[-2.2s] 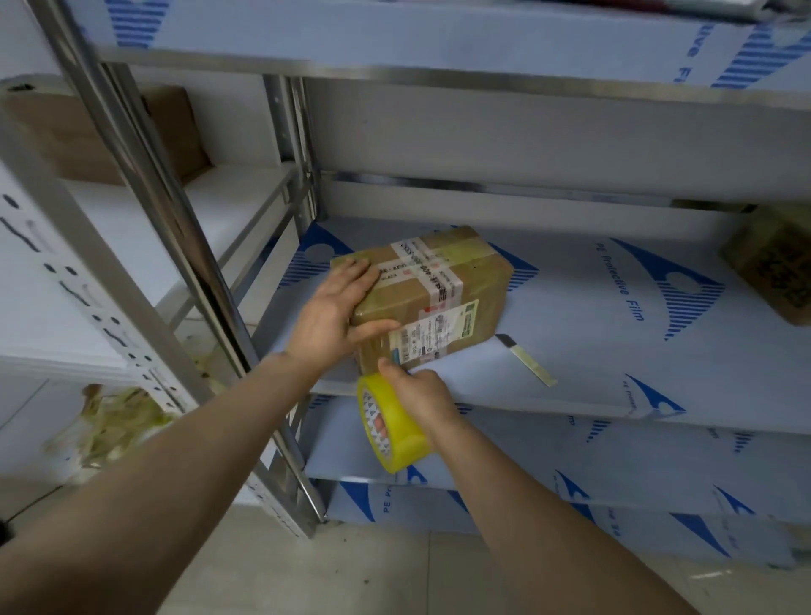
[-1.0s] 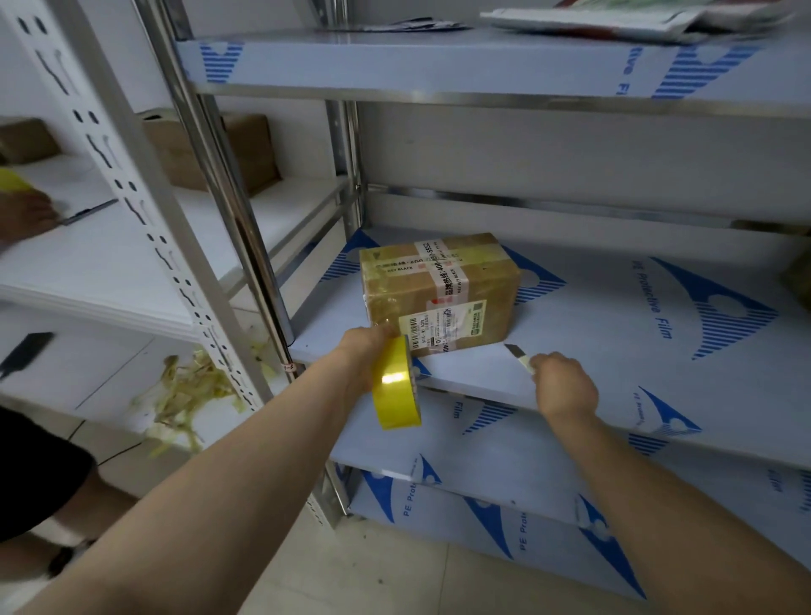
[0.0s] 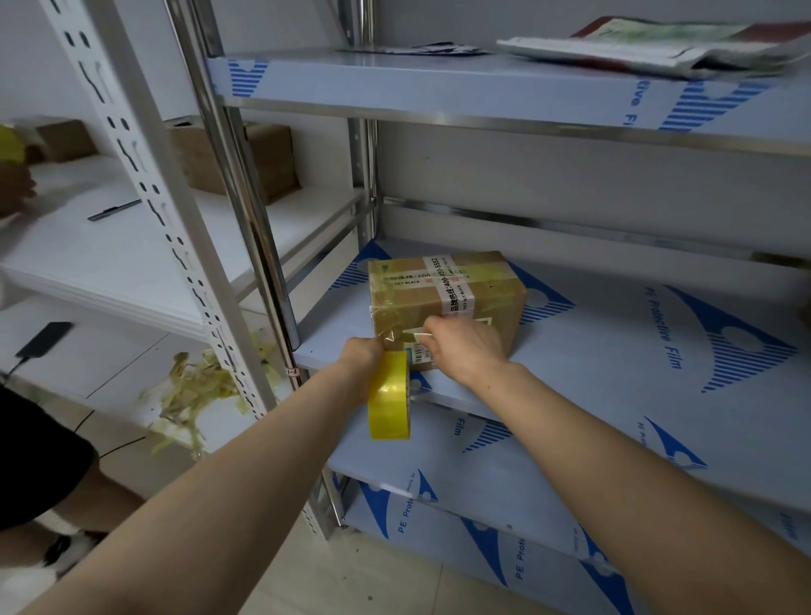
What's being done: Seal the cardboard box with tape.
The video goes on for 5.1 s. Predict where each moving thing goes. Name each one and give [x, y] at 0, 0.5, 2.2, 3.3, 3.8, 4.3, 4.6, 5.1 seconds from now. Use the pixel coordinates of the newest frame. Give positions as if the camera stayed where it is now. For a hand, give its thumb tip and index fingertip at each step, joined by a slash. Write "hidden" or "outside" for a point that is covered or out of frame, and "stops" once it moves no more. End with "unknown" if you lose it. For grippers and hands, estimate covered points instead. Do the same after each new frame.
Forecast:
yellow tape roll: [389, 394] [388, 393] [351, 417] [428, 369] [436, 368] [485, 329] [531, 343] [549, 315]
small utility knife: [424, 335] [452, 360] hidden [502, 383] stops
left hand: [387, 346]/[389, 354] [381, 348]/[385, 353] [360, 365]/[355, 367] [451, 312]/[449, 308] [460, 308]/[456, 306] [486, 279]/[485, 290] [499, 289]/[488, 302] [486, 222]/[473, 232]
right hand: [428, 334]/[428, 329] [462, 361]/[456, 362] [380, 335]/[371, 268] [489, 299]/[495, 289] [486, 300]/[492, 280] [504, 321]/[484, 341] [518, 339]/[514, 338] [549, 278]/[540, 299]

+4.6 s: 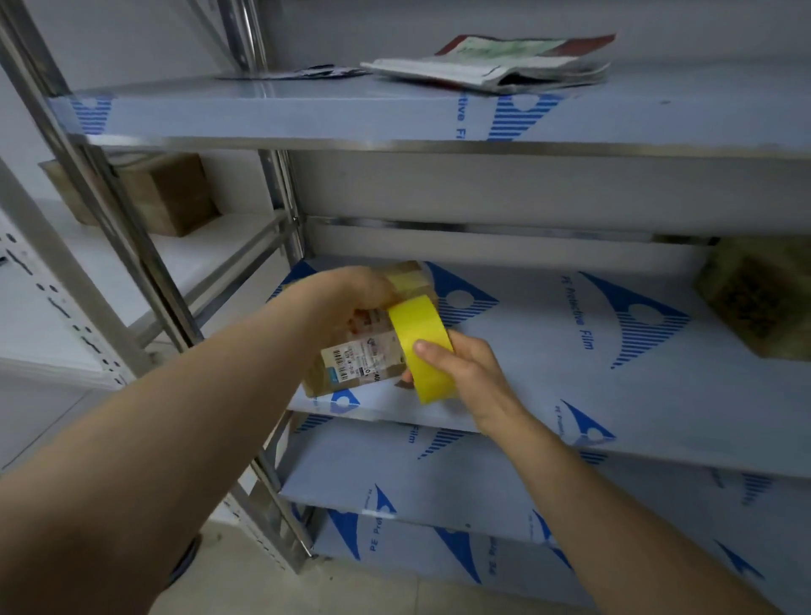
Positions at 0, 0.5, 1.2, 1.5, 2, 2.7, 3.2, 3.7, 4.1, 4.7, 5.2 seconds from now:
cardboard box with white shipping label: [367, 336] [367, 336] [363, 329] [365, 325] [361, 324] [360, 323] [310, 332] [323, 325] [319, 325] [321, 325] [344, 326]
yellow tape roll: [423, 349] [440, 318] [425, 318] [428, 328] [428, 337] [421, 344] [370, 287] [361, 254] [340, 282] [354, 400] [360, 393]
left hand: [402, 298]/[394, 312] [392, 233]/[382, 244] [386, 256]/[380, 271] [419, 249]/[404, 268] [435, 258]/[406, 262] [362, 343]/[366, 269] [317, 310]/[326, 299] [354, 354]/[356, 277] [355, 351]/[355, 277] [368, 310]/[361, 279] [404, 270]/[392, 284]
right hand: [412, 346]/[406, 346] [435, 284]/[432, 304] [395, 270]/[424, 319] [403, 282]/[426, 328] [421, 306]/[420, 328] [414, 306]/[413, 337] [357, 253]/[352, 269] [343, 228]/[366, 256] [338, 244]/[341, 268] [360, 362]/[357, 392] [364, 362]/[347, 391]

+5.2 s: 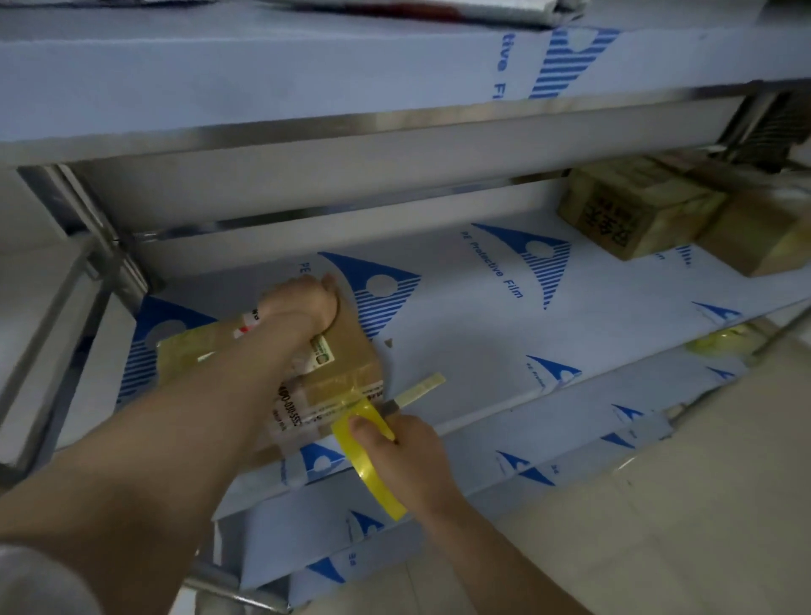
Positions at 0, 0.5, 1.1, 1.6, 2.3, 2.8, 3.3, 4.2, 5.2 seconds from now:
cardboard box with white shipping label: [285, 374] [272, 380] [272, 380] [263, 395] [275, 441] [257, 408] [258, 399] [252, 388] [234, 430]
yellow tape roll: [371, 458] [374, 448] [377, 453] [373, 473] [295, 321] [360, 428] [356, 457] [347, 443] [315, 391]
left hand: [328, 276]/[312, 296] [387, 306]/[327, 292] [385, 351]/[350, 306] [339, 401]/[298, 337] [312, 443]/[274, 322] [288, 402]/[267, 285] [354, 306]/[299, 284] [336, 267]/[299, 297] [266, 372]/[250, 365]
right hand: [352, 415]/[359, 466] [354, 398]/[387, 433] [357, 400]/[378, 440] [335, 425]/[354, 461] [256, 252]/[275, 290] [332, 370]/[351, 412] [343, 412]/[367, 458] [340, 407]/[370, 468] [281, 348]/[297, 356]

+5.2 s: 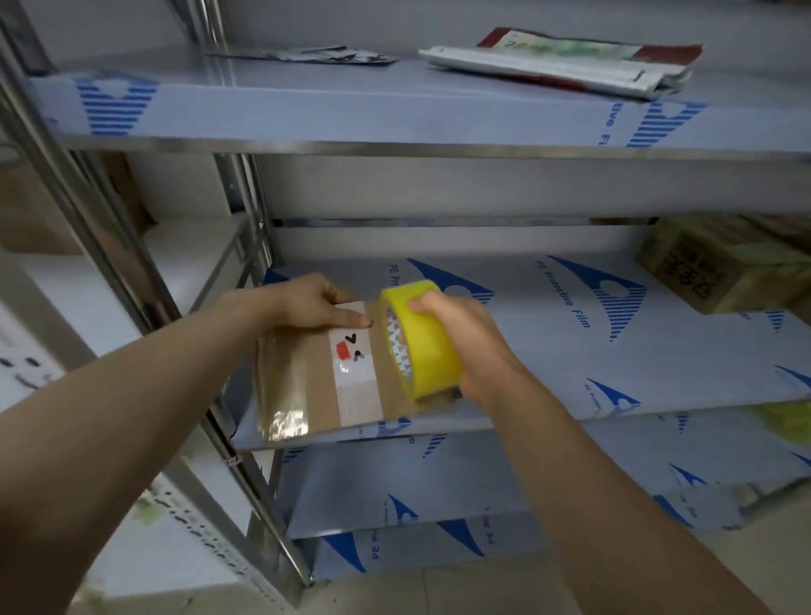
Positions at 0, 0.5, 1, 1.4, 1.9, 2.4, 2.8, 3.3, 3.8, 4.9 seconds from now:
cardboard box with white shipping label: [342, 368] [350, 359] [351, 359] [346, 355] [350, 359] [344, 361] [348, 363] [330, 351] [330, 350] [334, 335]
yellow tape roll: [419, 340] [394, 291] [424, 444] [415, 442] [413, 433] [418, 433] [422, 436] [414, 320] [402, 308] [400, 384]
left hand: [376, 327]/[360, 324] [396, 383]/[364, 301] [393, 382]/[366, 302] [433, 320]/[386, 279] [399, 273]/[382, 291] [456, 335]/[402, 286] [399, 379]/[395, 311] [372, 290]/[362, 282] [368, 342]/[346, 265] [385, 328]/[394, 294]
right hand: [403, 302]/[411, 312] [382, 271]/[383, 288] [407, 398]/[410, 439] [400, 397]/[412, 437] [404, 399]/[419, 430] [408, 393]/[423, 425] [406, 392]/[407, 429] [401, 277]/[400, 286] [385, 247]/[394, 284] [394, 340]/[392, 379]

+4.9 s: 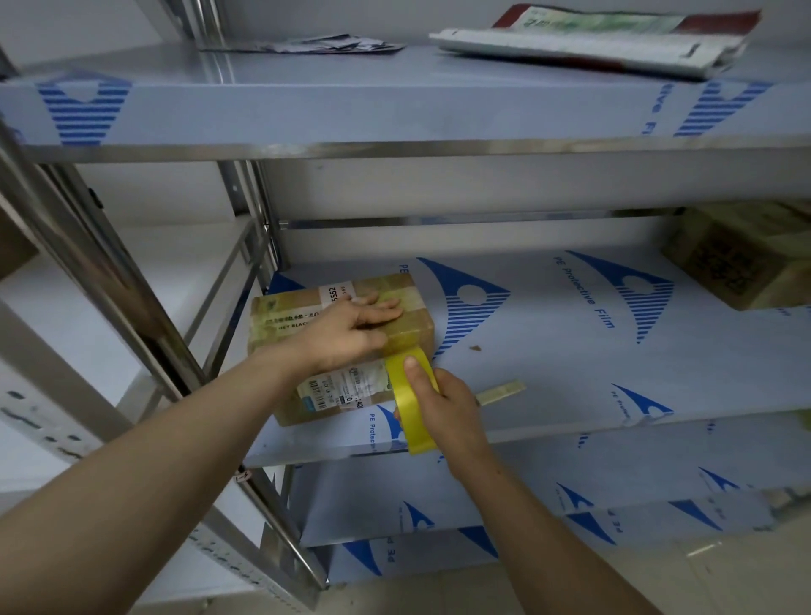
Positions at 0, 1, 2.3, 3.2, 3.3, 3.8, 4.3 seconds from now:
cardboard box with white shipping label: [342, 346] [348, 317] [364, 300] stops
yellow tape roll: [414, 401] [388, 390] [385, 374] [390, 370] [390, 369] [379, 386] [413, 390]
small utility knife: [497, 393] [470, 400] [422, 328] [473, 344] stops
left hand: [397, 339]/[405, 301] [406, 330]/[403, 278] [372, 314]/[367, 319] [386, 320]/[386, 319] [385, 319]/[388, 320] [379, 334]/[379, 331] [420, 356]/[423, 338]
right hand: [407, 353]/[405, 395] [466, 373]/[453, 378] [432, 325]/[426, 314] [393, 290]/[379, 262] [394, 314]/[379, 275] [417, 290]/[397, 269] [428, 338]/[427, 342]

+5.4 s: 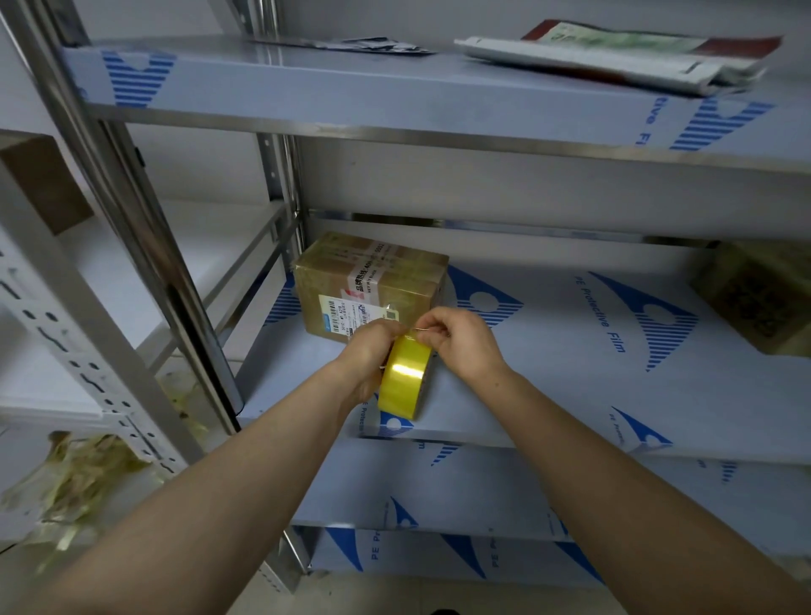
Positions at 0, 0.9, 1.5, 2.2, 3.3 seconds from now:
cardboard box with white shipping label: [370, 288] [370, 288] [370, 288] [371, 295] [793, 431]
yellow tape roll: [404, 377] [404, 376] [537, 366] [536, 376] [536, 376]
left hand: [408, 331]/[415, 335] [401, 331]/[399, 337] [375, 282]/[382, 295] [342, 265]/[315, 253] [740, 342]/[715, 366]
right hand: [415, 332]/[415, 325] [406, 339]/[442, 330] [517, 393]/[519, 348] [384, 305]/[387, 263] outside

